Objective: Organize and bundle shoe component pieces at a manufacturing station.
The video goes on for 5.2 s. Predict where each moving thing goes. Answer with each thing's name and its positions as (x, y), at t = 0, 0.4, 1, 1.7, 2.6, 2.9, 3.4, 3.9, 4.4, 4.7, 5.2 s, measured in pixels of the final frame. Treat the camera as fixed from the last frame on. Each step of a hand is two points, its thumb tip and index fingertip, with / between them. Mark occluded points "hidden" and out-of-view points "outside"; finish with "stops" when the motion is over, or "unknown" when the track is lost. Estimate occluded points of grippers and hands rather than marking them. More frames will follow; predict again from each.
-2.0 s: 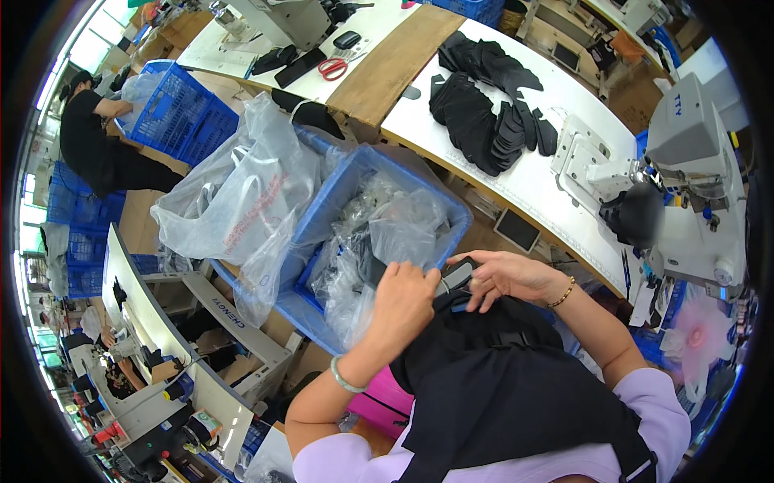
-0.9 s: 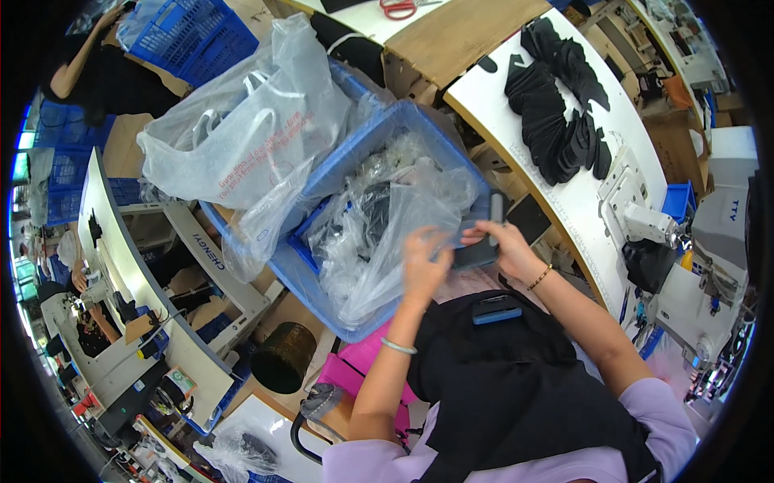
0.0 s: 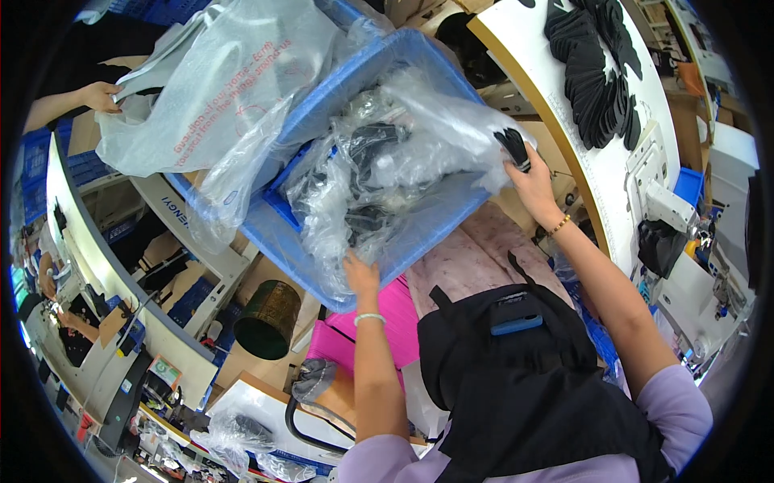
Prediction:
small stack of black and grey shoe pieces: (514, 150) (475, 161) (436, 248) (461, 223) (472, 212) (409, 257) hidden hidden hidden hidden hidden
empty clear plastic bag: (453, 130) (442, 136) (436, 143) (436, 143) (436, 143) (436, 143) (424, 143) (480, 286) (496, 284) (519, 321) (449, 473)
clear plastic bag of small shoe pieces: (357, 229) (389, 232) (355, 262) (394, 248) (418, 245) (387, 246) (358, 226) (372, 228) stops
left hand: (371, 257)/(355, 247) (402, 275)/(394, 271) (343, 288)/(375, 286) (335, 284)/(354, 260) (459, 291)/(484, 276) (359, 307)/(364, 302) (364, 273)/(362, 256) (438, 181)/(410, 160) (498, 326)/(494, 318) (523, 327)/(534, 311) (517, 336)/(516, 329)
right hand: (508, 163)/(509, 148) (474, 172)/(477, 151) (435, 277)/(428, 253) (455, 247)/(452, 238) (471, 242)/(456, 214) (481, 266)/(467, 249) (418, 171)/(404, 145) (491, 263)/(483, 266) (496, 291)/(486, 282) (516, 338)/(516, 337) (430, 462)/(430, 468)

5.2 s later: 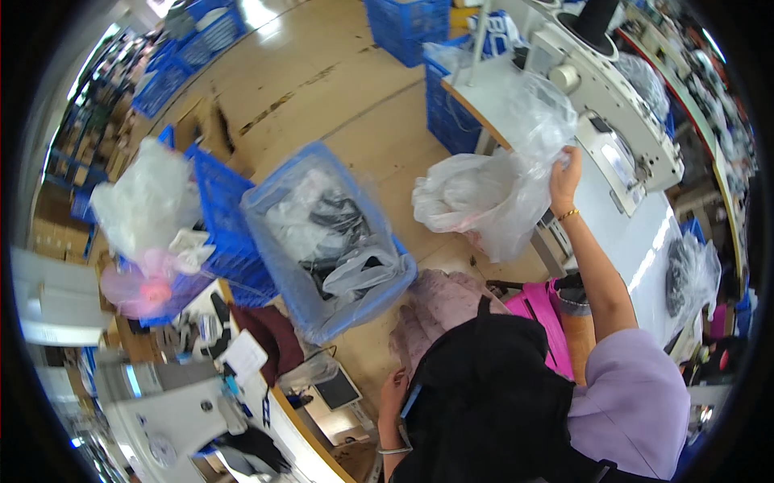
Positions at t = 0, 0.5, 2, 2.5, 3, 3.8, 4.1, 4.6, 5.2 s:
empty clear plastic bag: (538, 127) (533, 209) hidden hidden hidden hidden hidden hidden hidden
clear plastic bag of black bundles: (360, 270) (360, 270) (388, 270) (376, 269) (366, 257) (396, 328) (388, 365) outside outside
left hand: (404, 374)/(401, 367) (384, 281)/(388, 275) (404, 264)/(384, 257) (346, 250)/(350, 256) (296, 232)/(302, 229) (326, 310)/(329, 300) (313, 446)/(316, 438) outside outside
right hand: (556, 164)/(561, 152) (541, 203)/(543, 202) (384, 246)/(397, 250) (368, 218)/(377, 222) (377, 168)/(390, 174) (365, 332)/(355, 336) (344, 439)/(336, 437) outside outside

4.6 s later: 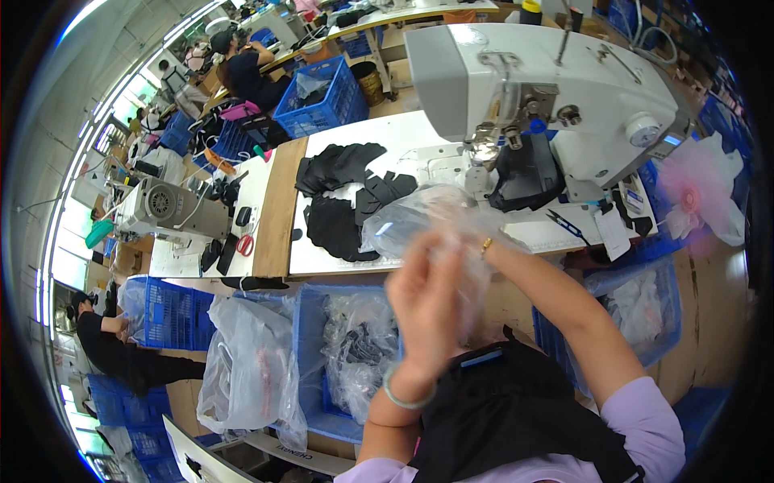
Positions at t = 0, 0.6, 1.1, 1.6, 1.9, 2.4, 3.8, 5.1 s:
clear plastic bag of black bundles: (423, 229) (393, 258) (389, 268) (380, 265) (380, 265) (380, 265) (380, 265) (398, 252)
slim bundle of black shoe pieces: hidden (510, 211) (525, 197) (491, 199) (423, 193) (376, 202) (363, 143) (376, 153)
white rubber band: hidden (507, 210) (513, 195) (483, 201) (424, 196) (379, 201) (399, 156) (459, 219)
left hand: (452, 239)/(463, 233) (359, 211)/(370, 206) (372, 221)/(381, 217) (351, 250)/(343, 245) (410, 220)/(397, 216) (378, 211)/(393, 215) (367, 144)/(374, 148) (378, 236)/(378, 201)
right hand: (434, 238)/(430, 211) (515, 202)/(474, 214) (516, 190)/(480, 207) (489, 198)/(453, 212) (434, 199)/(402, 204) (405, 197)/(399, 184) (405, 184)/(405, 181) (473, 221)/(474, 219)

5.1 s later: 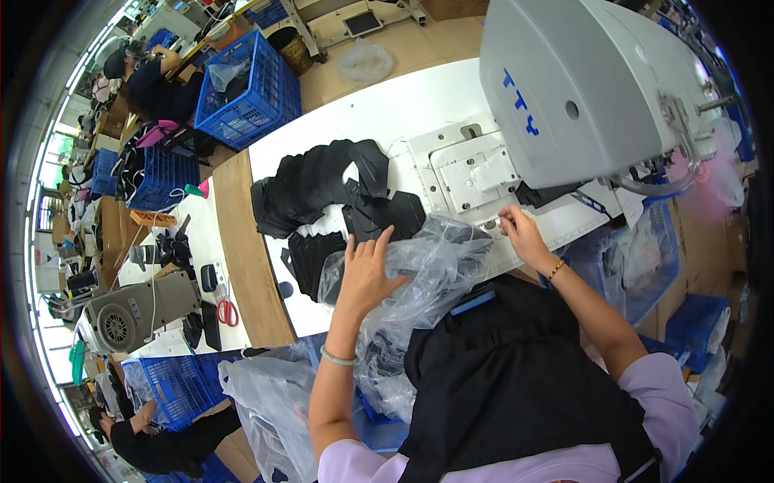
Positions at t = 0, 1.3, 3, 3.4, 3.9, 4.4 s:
clear plastic bag of black bundles: (417, 272) (441, 273) (426, 269) (425, 251) stops
thick bundle of black shoe pieces: hidden hidden (510, 283) (448, 263) (411, 282) (434, 291)
white rubber band: hidden hidden (501, 310) (439, 292) (417, 289) (442, 301)
left hand: (402, 277)/(388, 233) (474, 275)/(475, 243) (385, 278)/(380, 283) (454, 304)/(395, 249) (416, 300)/(434, 270) (448, 313)/(438, 280)
right hand: (503, 220)/(503, 217) (440, 290)/(427, 276) (522, 295)/(490, 247) (459, 276)/(434, 249) (451, 277)/(439, 265) (471, 277)/(469, 274)

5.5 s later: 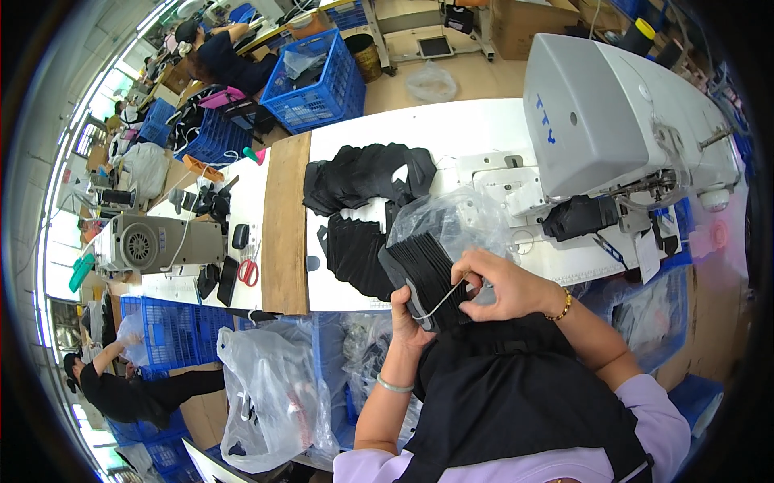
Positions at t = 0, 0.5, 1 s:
thick bundle of black shoe pieces: (426, 280) (412, 256) (456, 251)
white rubber band: (440, 302) (514, 315) (532, 244)
left hand: (407, 292)/(445, 268) (405, 253)/(426, 237) (472, 261)/(459, 248)
right hand: (464, 305)/(462, 283) (506, 295)/(502, 295) (465, 250)/(470, 220)

